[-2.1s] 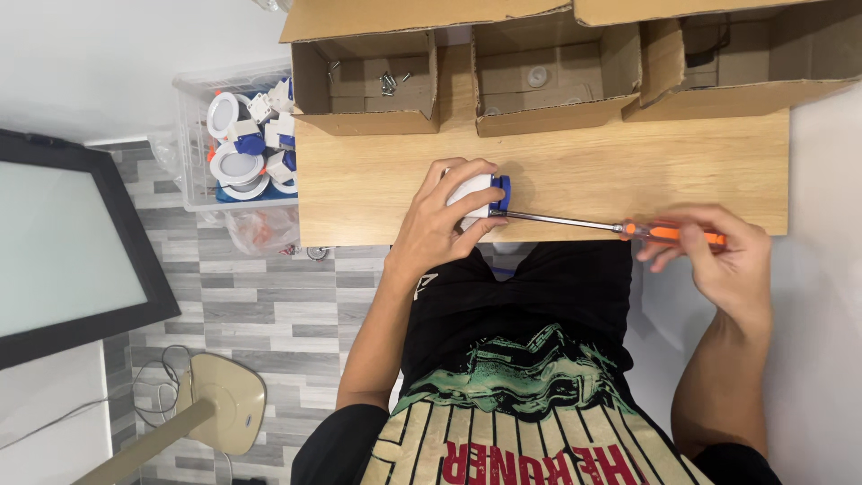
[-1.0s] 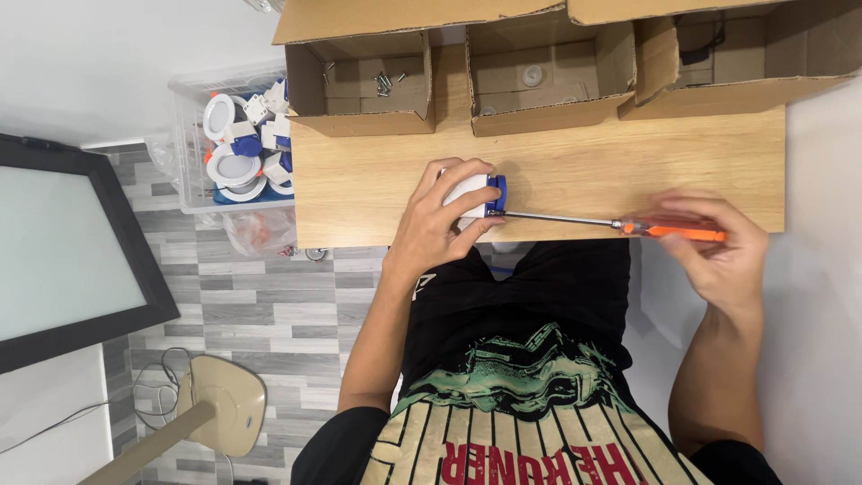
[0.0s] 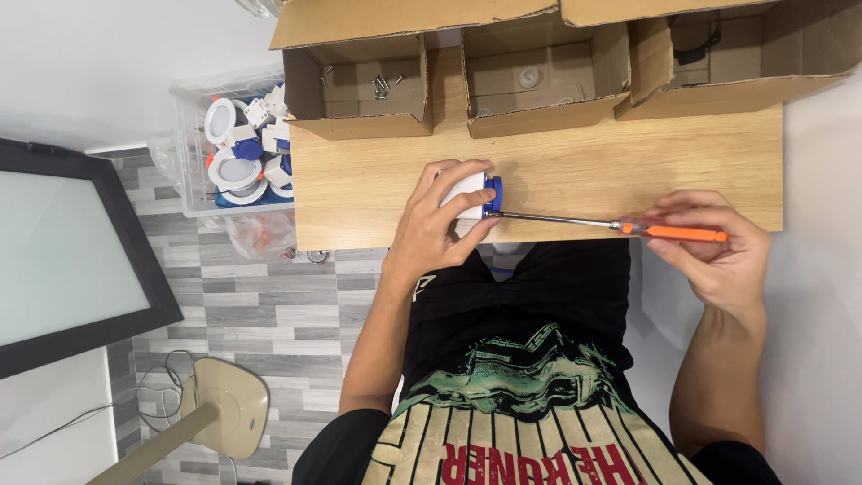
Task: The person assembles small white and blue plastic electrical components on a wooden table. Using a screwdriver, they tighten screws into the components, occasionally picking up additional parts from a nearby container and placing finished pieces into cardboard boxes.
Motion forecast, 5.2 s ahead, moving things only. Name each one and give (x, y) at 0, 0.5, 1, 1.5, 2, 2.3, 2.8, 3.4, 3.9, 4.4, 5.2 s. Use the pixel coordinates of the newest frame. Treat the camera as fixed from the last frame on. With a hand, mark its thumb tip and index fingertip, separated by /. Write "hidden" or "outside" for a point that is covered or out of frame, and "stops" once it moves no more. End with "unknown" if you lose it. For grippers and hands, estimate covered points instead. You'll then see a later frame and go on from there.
orange-handled screwdriver: (626, 226) (626, 223) (628, 221) (628, 224) (630, 230) (635, 230) (643, 235) (662, 221) (664, 210) (649, 211) (630, 216)
left hand: (499, 216)/(492, 197) (488, 214)/(491, 196) (486, 214)/(490, 196) (485, 214)/(489, 197) (485, 212)/(488, 198) (493, 210)/(488, 200) (492, 214)/(490, 216) (390, 96)/(371, 102) (492, 227)/(472, 174) (501, 206)/(488, 182) (502, 210)/(497, 189)
right hand: (654, 241)/(669, 220) (656, 240)/(672, 217) (658, 238)/(677, 220) (659, 238)/(676, 223) (660, 243)/(674, 229) (668, 254)/(686, 251) (677, 260)/(701, 260) (698, 241)/(727, 232) (732, 225)/(733, 213) (716, 229)/(719, 214) (692, 215)/(688, 211)

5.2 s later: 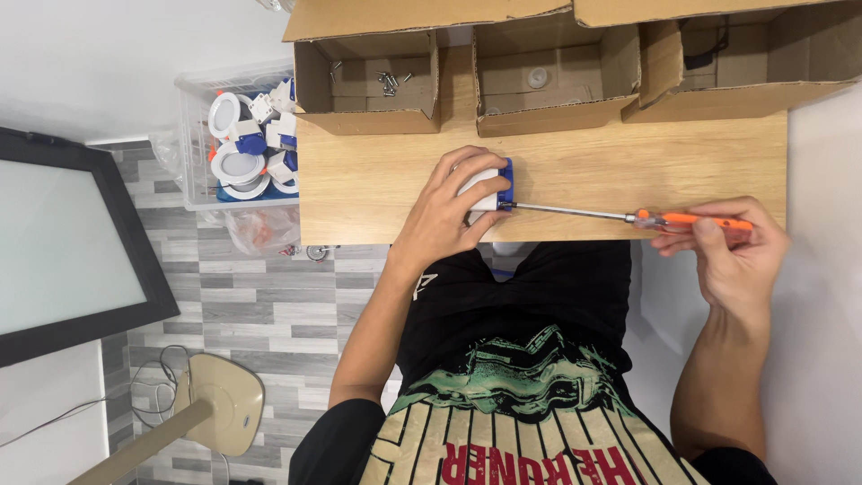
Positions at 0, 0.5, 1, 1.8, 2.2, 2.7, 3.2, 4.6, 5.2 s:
right hand: (700, 218)/(695, 214) (669, 232)/(675, 213) (678, 222)/(665, 216) (662, 232)/(678, 220) (667, 227)/(675, 216) (672, 219)/(667, 216) (677, 217)/(668, 211) (672, 233)/(696, 216) (669, 228)/(685, 210)

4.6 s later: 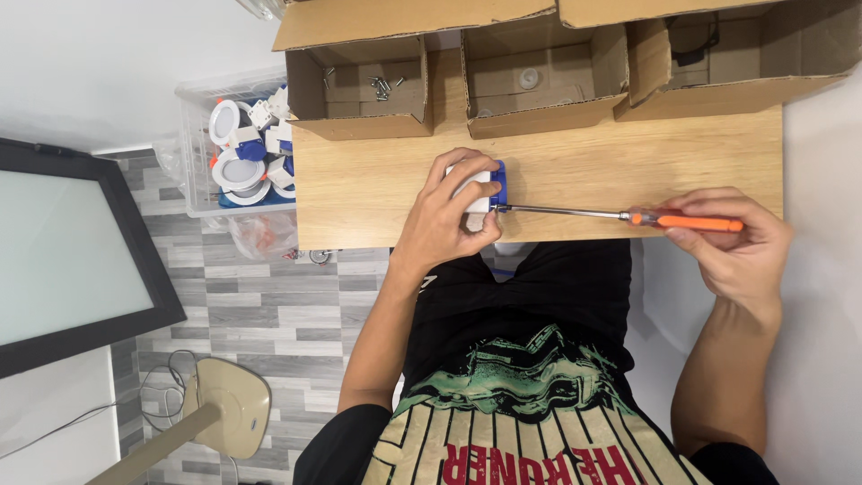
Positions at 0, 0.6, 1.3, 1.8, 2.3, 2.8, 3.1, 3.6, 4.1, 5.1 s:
orange-handled screwdriver: (632, 217) (631, 216) (639, 223) (653, 195) (630, 179) (618, 172) stops
white plastic socket housing: (474, 191) (474, 191) (468, 188) (463, 193) (463, 193) (480, 202) (474, 209) (510, 207) (493, 172) (489, 178)
blue socket with flip lid: (498, 185) (499, 184) (494, 183) (494, 193) (494, 193) (498, 199) (498, 206) (488, 207) (471, 230) (501, 302)
black square gasket: hidden hidden hidden hidden hidden hidden hidden hidden (472, 231) (513, 308)
small metal screw: (494, 207) (494, 207) (500, 208) (420, 128) hidden hidden hidden hidden hidden hidden
left hand: (492, 209)/(495, 192) (494, 207)/(494, 192) (501, 209)/(495, 209) (410, 139)/(407, 138) (397, 110)/(376, 110) (509, 231)/(508, 171) (514, 234)/(513, 178) (506, 229)/(500, 181) (439, 244)/(454, 200) (481, 332)/(500, 292)
right hand: (667, 230)/(690, 213) (663, 226)/(679, 207) (675, 239)/(696, 228) (686, 208)/(705, 204) (655, 198)/(674, 186) (643, 197)/(659, 185) (612, 207)/(632, 195) (495, 243)/(496, 173) (506, 213)/(509, 159) (538, 287)/(538, 284)

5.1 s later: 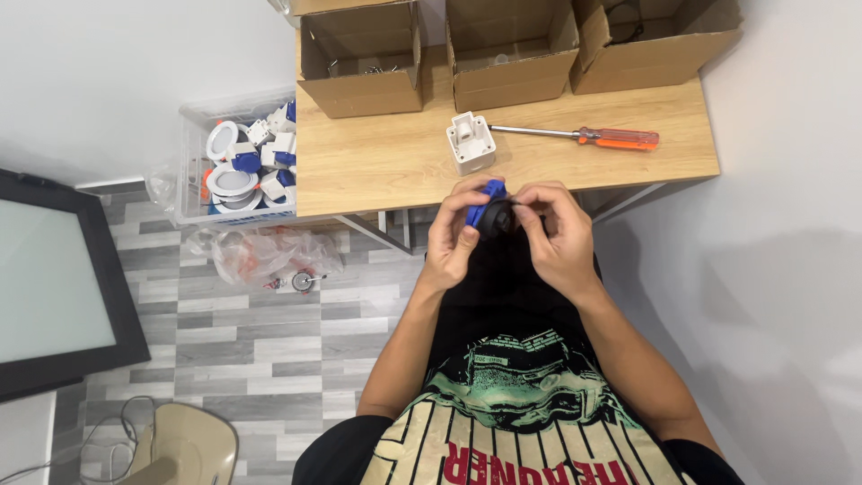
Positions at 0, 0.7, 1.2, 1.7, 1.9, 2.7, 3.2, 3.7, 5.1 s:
orange-handled screwdriver: (580, 135) (580, 135) (580, 135) (580, 135) (580, 135) (575, 132) (573, 178) (524, 244) (510, 250)
blue socket with flip lid: (489, 212) (451, 201) (456, 190) (460, 200) (459, 199) (464, 191) stops
black square gasket: (500, 216) (536, 162) (587, 91) hidden hidden hidden hidden hidden hidden
left hand: (473, 228)/(488, 194) (419, 206)/(433, 177) (459, 221)/(440, 164) (437, 213)/(456, 169) (435, 206)/(457, 165) (437, 189)/(458, 165) (446, 177)/(471, 168) (440, 180)/(471, 174) (436, 176)/(467, 174)
right hand: (521, 202)/(520, 198) (565, 165)/(565, 141) (620, 90)/(623, 69) outside (676, 14)/outside (559, 129)/(574, 107) (587, 195)/(574, 171) (537, 257)/(519, 238) (525, 266)/(507, 241)

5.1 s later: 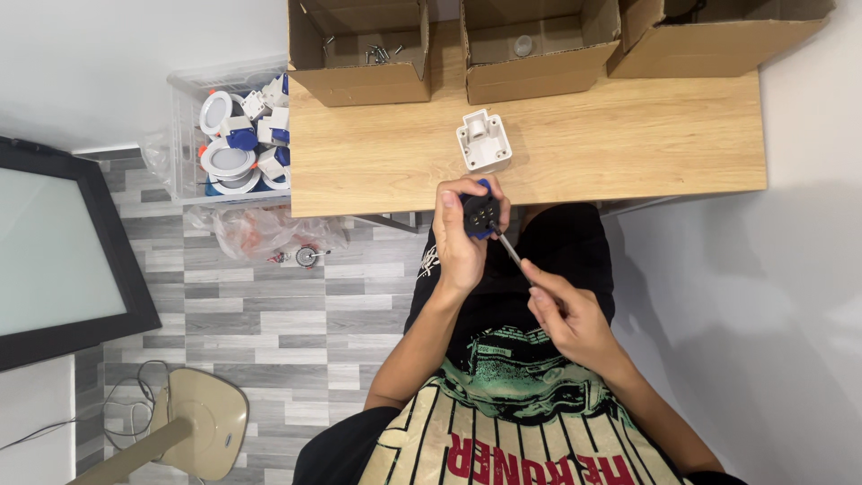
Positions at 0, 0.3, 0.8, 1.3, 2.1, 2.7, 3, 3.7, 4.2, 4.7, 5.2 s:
orange-handled screwdriver: (523, 267) (521, 264) (521, 264) (515, 260) (515, 262) (514, 273) (518, 272) (513, 282) (513, 283) (510, 282) (574, 220)
blue socket with flip lid: (480, 213) (484, 214) (484, 215) (476, 210) (480, 212) (481, 213) (478, 212) (476, 216) (475, 217) (473, 216) (423, 195)
left hand: (443, 196)/(479, 195) (448, 197)/(484, 196) (449, 199)/(485, 199) (439, 192)/(475, 191) (444, 193)/(479, 192) (444, 194)/(479, 193) (440, 193)/(476, 193) (438, 196)/(474, 196) (437, 201)/(472, 199) (434, 202)/(470, 198) (389, 198)/(413, 171)
right hand: (538, 290)/(520, 263) (537, 287)/(520, 260) (535, 288)/(517, 261) (531, 285)/(511, 257) (530, 285)/(511, 260) (525, 291)/(506, 262) (523, 283)/(510, 253) (523, 294)/(502, 268) (520, 295)/(501, 270) (518, 296)/(498, 265) (579, 234)/(569, 220)

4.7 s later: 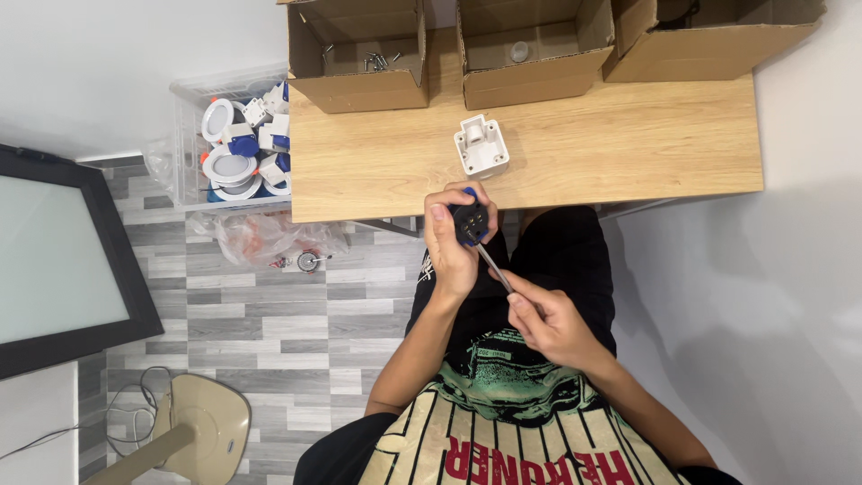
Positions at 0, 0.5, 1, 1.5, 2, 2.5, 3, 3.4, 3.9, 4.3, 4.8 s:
orange-handled screwdriver: (508, 286) (570, 224) (640, 136) stops
blue socket with flip lid: (470, 221) (421, 201) (445, 214) (485, 220) (501, 232) (508, 244) (514, 249) (511, 256) stops
left hand: (432, 207)/(467, 203) (387, 204)/(411, 177) (442, 239)/(436, 190) (482, 241)/(474, 193) (461, 217)/(506, 193) (470, 212)/(516, 214) (486, 219)/(538, 236) (481, 216)/(526, 224) (481, 217)/(526, 225) (487, 219)/(536, 240) (481, 217)/(527, 224)
right hand: (516, 300)/(496, 269) (576, 238)/(566, 223) (617, 132)/(611, 125) (597, 166)/(596, 143) (504, 263)/(507, 212) (509, 268)/(509, 227) (549, 210)/(537, 215) (506, 277)/(511, 239) (515, 277)/(515, 240) (554, 223)/(534, 220) (506, 284)/(515, 236)

